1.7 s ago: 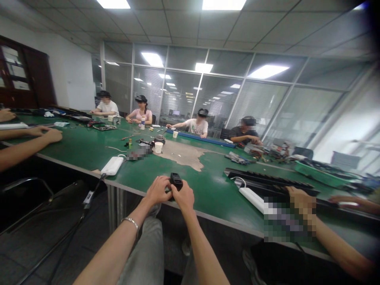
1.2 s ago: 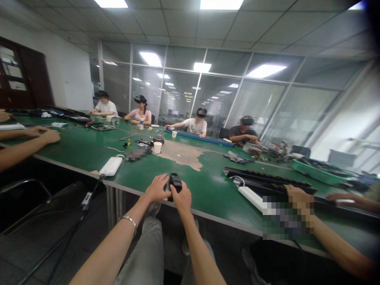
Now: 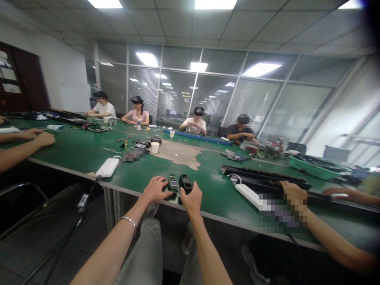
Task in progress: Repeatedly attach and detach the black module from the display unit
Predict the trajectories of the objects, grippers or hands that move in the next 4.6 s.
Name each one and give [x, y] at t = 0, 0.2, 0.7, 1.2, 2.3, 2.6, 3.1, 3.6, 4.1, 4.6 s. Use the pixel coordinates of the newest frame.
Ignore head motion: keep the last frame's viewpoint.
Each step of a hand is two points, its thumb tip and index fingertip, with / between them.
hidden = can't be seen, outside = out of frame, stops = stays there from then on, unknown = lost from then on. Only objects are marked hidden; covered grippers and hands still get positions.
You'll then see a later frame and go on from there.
black plastic module housing: [186, 184] [185, 183] [178, 177] [173, 181] [180, 174] [187, 181] [188, 183] [184, 176] [174, 178] [173, 182]
right hand: [183, 188]/[195, 182] [184, 188]/[191, 184] [177, 180]/[182, 177] [171, 184]/[181, 178] [179, 176]/[184, 174] [186, 182]/[192, 180] [185, 187]/[195, 183] [183, 180]/[187, 177] [172, 180]/[178, 177] [171, 188]/[177, 181]

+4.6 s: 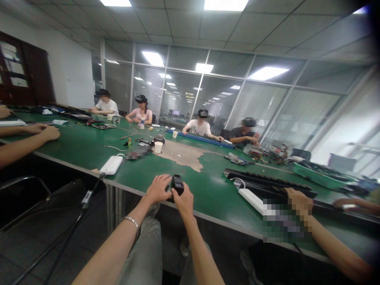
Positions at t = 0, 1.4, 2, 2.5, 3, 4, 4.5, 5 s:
black plastic module housing: [178, 184] [193, 187] [180, 181] [179, 184] [184, 177] [193, 186] [182, 180] [179, 186]
left hand: [170, 192]/[172, 178] [177, 194]/[175, 180] [169, 188]/[172, 177] [167, 189]/[170, 175] [169, 189]/[171, 176] [178, 196]/[172, 179] [178, 197]/[171, 182] [177, 201]/[171, 178]
right hand: [175, 189]/[181, 182] [191, 190]/[197, 185] [178, 185]/[182, 181] [177, 189]/[182, 184] [186, 180]/[188, 177] [193, 191]/[197, 187] [181, 185]/[184, 181] [179, 191]/[183, 186]

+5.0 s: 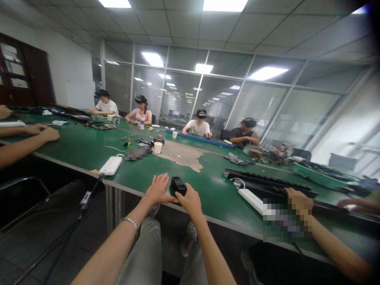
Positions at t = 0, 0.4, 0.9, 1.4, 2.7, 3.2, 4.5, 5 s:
black plastic module housing: [178, 186] [177, 187] [192, 178] [196, 191] [179, 186] [190, 178] [181, 180] [178, 186]
right hand: [178, 191]/[183, 186] [179, 193]/[183, 185] [191, 184]/[197, 180] [195, 196]/[204, 190] [176, 190]/[183, 185] [190, 183]/[194, 180] [180, 184]/[184, 182] [177, 191]/[184, 185]

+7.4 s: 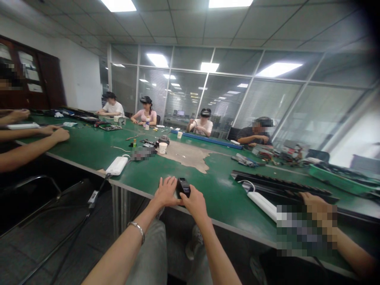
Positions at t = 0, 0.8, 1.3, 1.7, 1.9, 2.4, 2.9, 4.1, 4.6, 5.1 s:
black plastic module housing: [183, 187] [195, 178] [203, 193] [203, 190] [195, 183] [188, 181] [185, 187] [200, 190] [200, 187] [189, 182]
right hand: [184, 193]/[188, 189] [193, 183]/[199, 179] [202, 197]/[212, 192] [202, 193]/[208, 189] [195, 187]/[201, 182] [187, 184]/[192, 182] [183, 192]/[190, 190] [199, 194]/[206, 190] [199, 191]/[205, 187] [188, 186]/[194, 181]

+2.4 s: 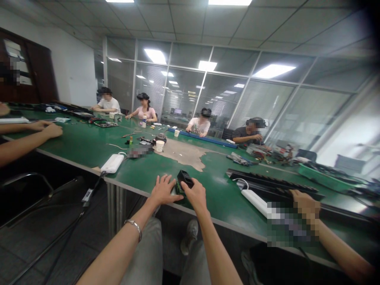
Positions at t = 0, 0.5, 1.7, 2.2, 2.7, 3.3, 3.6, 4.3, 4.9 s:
black plastic module housing: [185, 179] [182, 185] [196, 188] [197, 185] [186, 180] [182, 185] [182, 185] [198, 184] [200, 188]
right hand: [184, 182]/[189, 180] [180, 190]/[187, 188] [195, 192]/[202, 188] [196, 189]/[202, 185] [185, 183]/[191, 179] [181, 190]/[186, 187] [181, 190]/[189, 184] [198, 188]/[203, 184] [199, 191]/[204, 187]

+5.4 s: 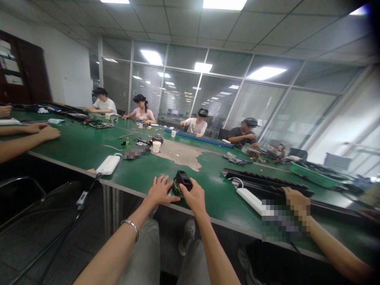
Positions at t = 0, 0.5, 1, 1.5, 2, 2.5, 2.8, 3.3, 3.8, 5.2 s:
black plastic module housing: [183, 180] [180, 185] [179, 187] [188, 178] [194, 190] [186, 182] [182, 181] [180, 183] [180, 187] [197, 190]
right hand: [183, 185]/[188, 179] [180, 190]/[183, 186] [176, 193]/[188, 185] [188, 184]/[193, 179] [192, 196]/[203, 190] [187, 185]/[193, 182] [180, 184]/[188, 181] [179, 188]/[184, 187] [178, 193]/[184, 188] [195, 196]/[207, 191]

